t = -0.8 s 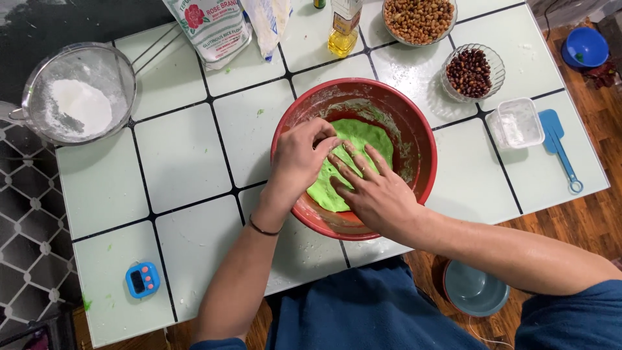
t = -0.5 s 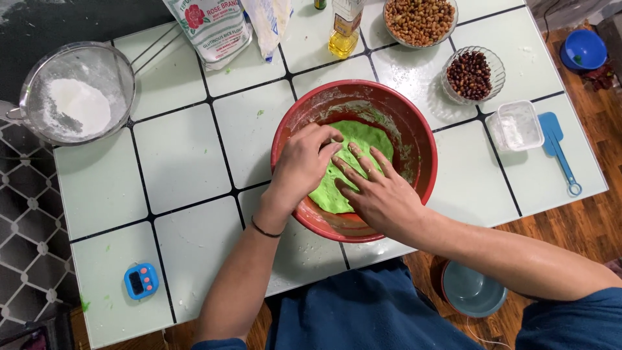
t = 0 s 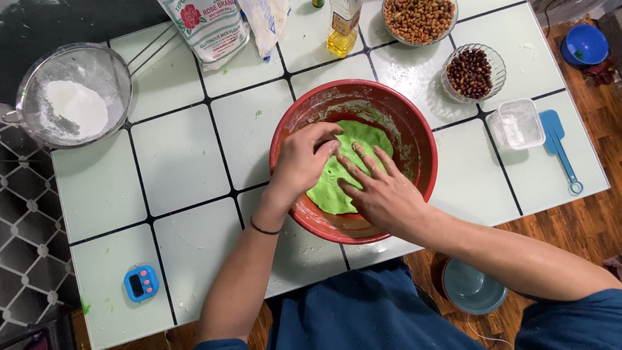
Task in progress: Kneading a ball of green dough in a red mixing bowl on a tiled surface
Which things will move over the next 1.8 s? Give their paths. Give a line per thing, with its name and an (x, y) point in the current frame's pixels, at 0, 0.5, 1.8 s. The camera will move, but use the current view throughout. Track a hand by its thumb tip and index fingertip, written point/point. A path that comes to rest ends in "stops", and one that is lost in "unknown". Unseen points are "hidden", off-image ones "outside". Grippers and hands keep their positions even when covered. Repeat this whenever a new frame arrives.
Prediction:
left hand: (337, 143)/(342, 128) (322, 135)/(316, 148) (339, 165)/(328, 179)
right hand: (373, 200)/(341, 188) (374, 167)/(360, 146) (384, 157)/(375, 139)

